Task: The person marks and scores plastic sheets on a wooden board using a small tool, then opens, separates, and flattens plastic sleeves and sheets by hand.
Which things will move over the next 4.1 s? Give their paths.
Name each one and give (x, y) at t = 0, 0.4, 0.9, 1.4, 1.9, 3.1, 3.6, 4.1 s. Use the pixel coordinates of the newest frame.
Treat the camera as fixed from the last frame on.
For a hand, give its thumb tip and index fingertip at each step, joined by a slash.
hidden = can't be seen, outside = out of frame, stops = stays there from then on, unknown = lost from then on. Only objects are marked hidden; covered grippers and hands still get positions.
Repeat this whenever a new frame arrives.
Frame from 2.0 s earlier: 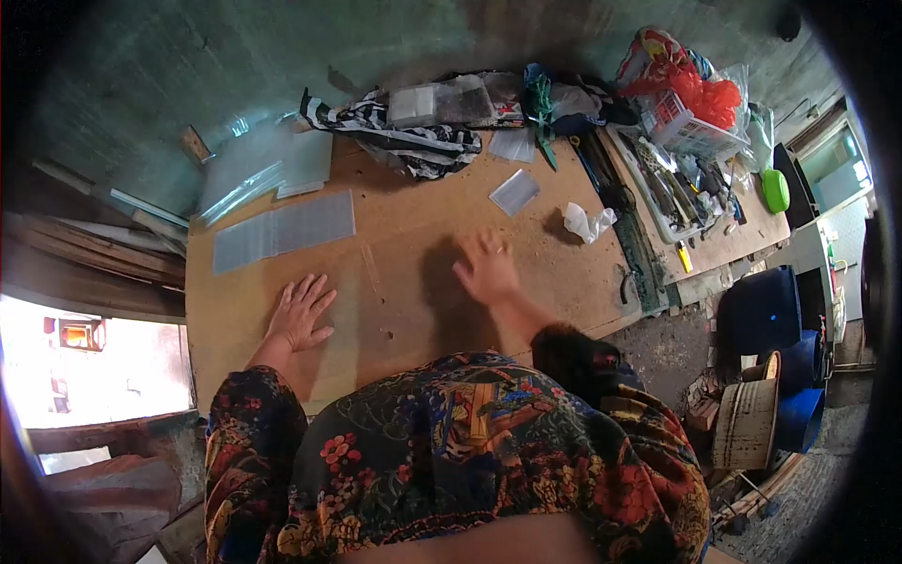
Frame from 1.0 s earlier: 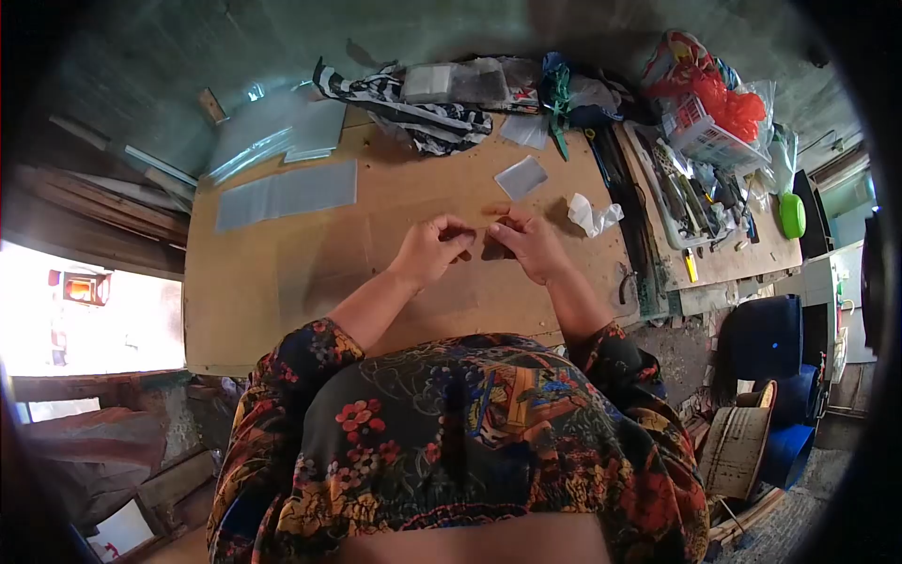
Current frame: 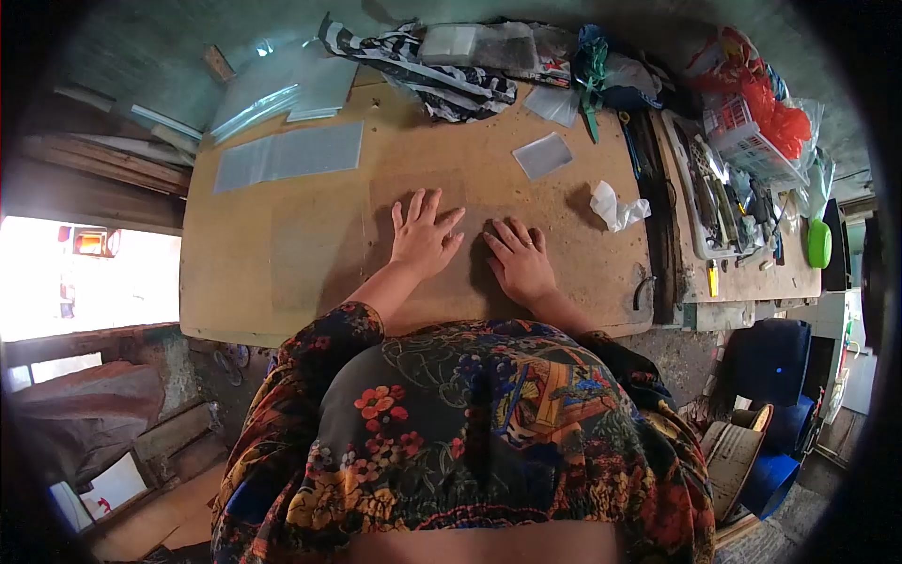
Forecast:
small dark curved marking stick: (638, 290) (638, 290) (638, 290) (638, 290) (638, 290) (638, 290) (641, 289) (509, 239)
left hand: (456, 235)/(458, 210) (454, 244)/(457, 219) (469, 227)/(462, 228) (467, 224)/(451, 236) (390, 200)/(391, 181) (454, 239)/(456, 208) stops
right hand: (497, 258)/(492, 235) (496, 254)/(493, 237) (497, 239)/(495, 233) (506, 223)/(499, 228) (499, 228)/(507, 217) (492, 267)/(494, 238) (634, 295)/(644, 300) (529, 254)/(531, 250)

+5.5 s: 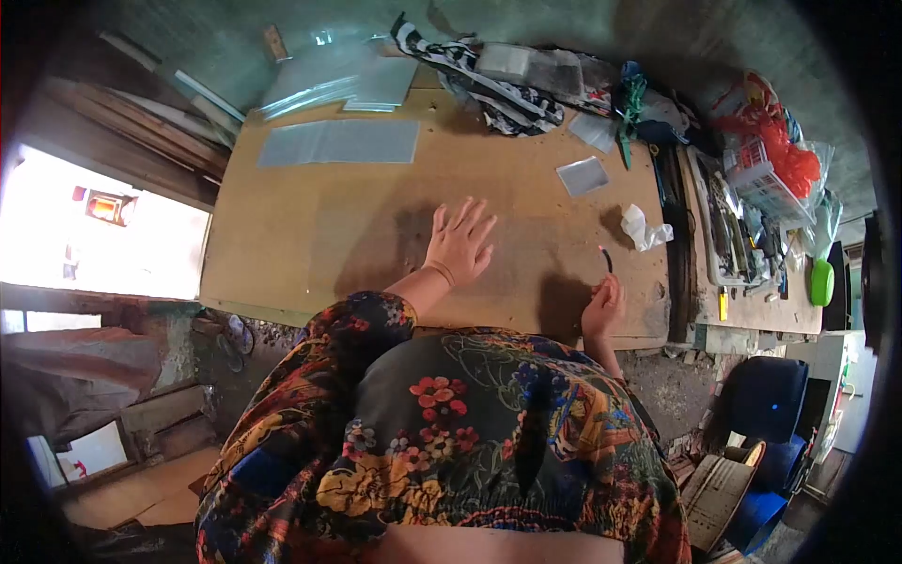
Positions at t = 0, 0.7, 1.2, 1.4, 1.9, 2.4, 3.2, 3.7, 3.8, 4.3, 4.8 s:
small dark curved marking stick: (607, 259) (621, 269) (466, 219) (337, 228) (307, 233) (303, 231) (361, 199) (638, 306) (650, 306) (670, 297) hidden
long clear plastic sleeve: (437, 251) (404, 257) (386, 252) (385, 252) (382, 252) (382, 255) (382, 255) (382, 255) (395, 261) (415, 253) (322, 262)
left hand: (490, 254)/(495, 222) (321, 250)/(318, 239) (306, 251)/(307, 235) (311, 248)/(308, 231) (304, 248)/(309, 222) (302, 247)/(308, 222) (304, 245)/(305, 217) (329, 273)/(336, 239) (356, 298)/(370, 264) (358, 251)/(358, 245) (269, 275)/(267, 269)
right hand: (605, 282)/(603, 275) (608, 287)/(613, 280) (482, 246)/(492, 233) (377, 243)/(380, 228) (348, 246)/(343, 235) (341, 244)/(337, 234) (397, 222)/(405, 209) (631, 315)/(641, 312) (642, 316)/(651, 312) (644, 289)/(664, 282) (382, 233)/(371, 222)

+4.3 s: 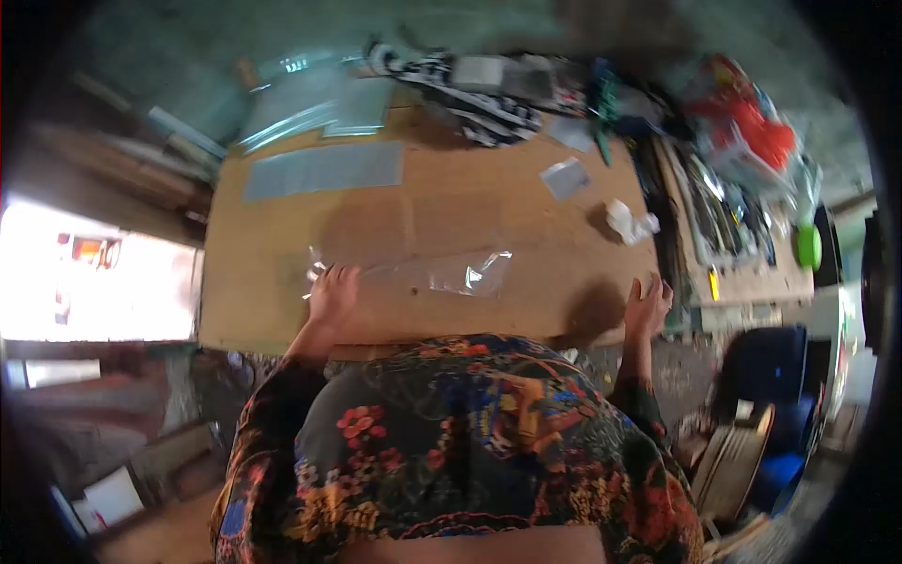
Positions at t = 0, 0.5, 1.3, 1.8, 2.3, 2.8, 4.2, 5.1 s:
stack of long plastic sleeves: (323, 169) (323, 169) (338, 169) (387, 200) (419, 242) (438, 229) (349, 171) (349, 171)
long clear plastic sleeve: (409, 272) (323, 293) (233, 245) (229, 260) stops
long clear plastic sleeve: hidden hidden hidden hidden hidden (377, 237) (457, 174) (447, 271)
left hand: (353, 278)/(353, 272) (272, 313)/(269, 307) (254, 300)/(250, 278) (273, 288)/(253, 271) (348, 259)/(363, 259) (388, 247)/(404, 244) (461, 219)/(458, 219) (424, 279)/(422, 264)
right hand: (635, 281)/(653, 272) (378, 260)/(365, 250) (318, 188)/(306, 169) (375, 213)/(380, 211) (387, 287)/(377, 273) (407, 257)/(417, 255) (574, 160)/(575, 168) (542, 264)/(550, 235)

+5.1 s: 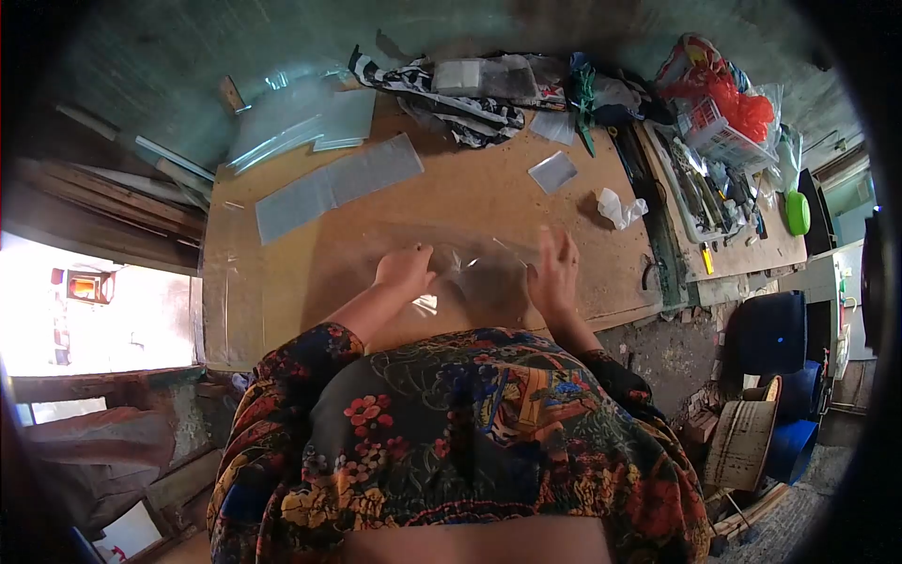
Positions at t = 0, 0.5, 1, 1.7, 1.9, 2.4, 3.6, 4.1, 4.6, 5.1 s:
long clear plastic sleeve: (451, 271) (433, 265) (439, 263) (465, 259) stops
small clear plastic pocket: hidden hidden (555, 171) (551, 171) (553, 169) (546, 215) (531, 247) (522, 237) (533, 248) hidden
small translucent grey plastic pocket: hidden hidden hidden (550, 171) (548, 172) (521, 211) (424, 247) (417, 243) stops
left hand: (427, 282)/(424, 267) (396, 296)/(404, 259) (379, 294)/(388, 254) (460, 268)/(453, 225) (499, 242)/(486, 216) (533, 208)/(536, 215) (432, 255)/(424, 256) (492, 246)/(496, 230) (517, 253)/(521, 230) (519, 251)/(517, 225)
right hand: (541, 256)/(547, 227) (532, 208)/(537, 214) (495, 273)/(500, 240) (561, 183)/(559, 181) (566, 174)/(564, 171) (555, 218)/(561, 217) (552, 256)/(549, 256) (541, 235)/(539, 206) (558, 276)/(556, 251) (557, 269)/(556, 245)

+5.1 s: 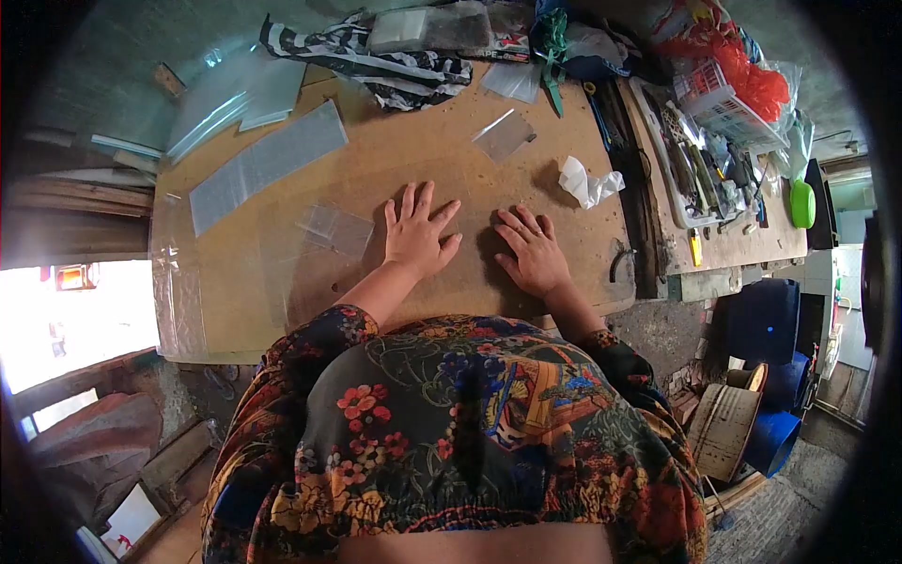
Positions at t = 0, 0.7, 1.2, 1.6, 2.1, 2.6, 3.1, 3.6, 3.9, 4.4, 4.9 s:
small dark curved marking stick: (616, 264) (616, 264) (624, 256) (495, 229) (477, 224) (536, 206) (563, 242) (562, 246) (549, 244) (320, 269) (314, 282)
long clear plastic sleeve: (383, 254) (383, 254) (383, 254) (383, 254) (383, 254) (383, 254) (391, 256) (380, 261) (358, 268) (332, 275) (330, 274)
right hand: (501, 256)/(502, 227) (551, 242)/(566, 228) (622, 261)/(629, 267) (509, 237)/(515, 236) (491, 230)/(499, 230) (535, 224)/(536, 223) (563, 260)/(561, 250) (561, 258)/(560, 247) (543, 256)/(546, 245) (352, 282)/(346, 271) (346, 294)/(340, 284)

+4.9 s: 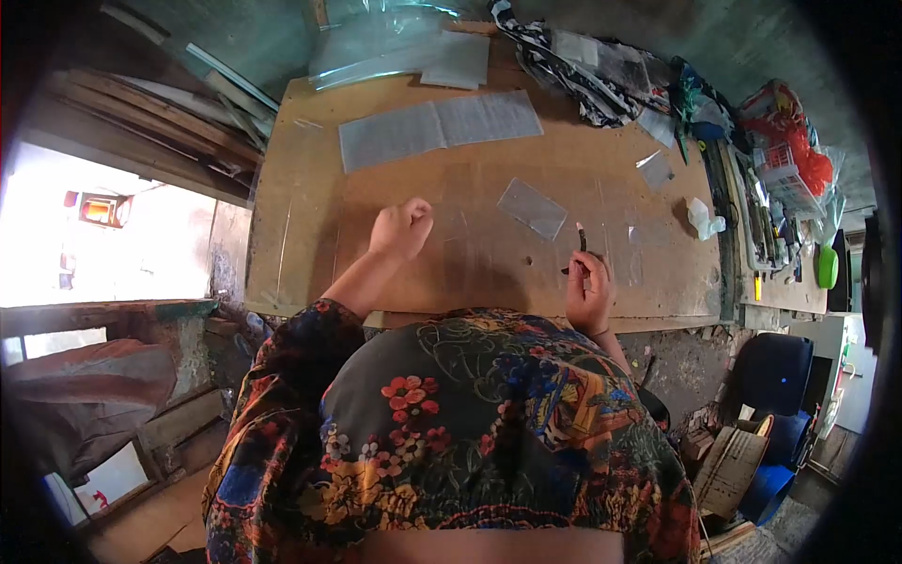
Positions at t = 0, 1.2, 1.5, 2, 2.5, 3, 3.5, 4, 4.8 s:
small dark curved marking stick: (582, 241) (462, 223) (459, 223) (567, 209) (720, 295) (725, 279) (731, 294) hidden hidden
long clear plastic sleeve: (514, 247) (509, 247) (509, 247) (509, 247) (509, 247) (523, 248) (509, 244) (521, 235) (236, 194)
small translucent grey plastic pocket: (533, 207) (533, 207) (533, 207) (533, 207) (533, 207) (533, 207) (537, 178) (566, 148) (566, 148)
left hand: (433, 220)/(429, 214) (436, 236)/(440, 205) (436, 237)/(440, 206) (433, 235)/(438, 200) (477, 272)/(493, 234) (528, 267)/(532, 257) (523, 267)/(524, 257) (521, 263)/(512, 246) (174, 261)/(172, 253)
right hand: (574, 263)/(576, 252) (481, 236)/(474, 224) (477, 233)/(470, 223) (568, 231)/(574, 215) (710, 302)/(717, 300) (715, 282)/(721, 278) (547, 229)/(536, 207) (563, 245)/(549, 214) (274, 96)/(271, 96)

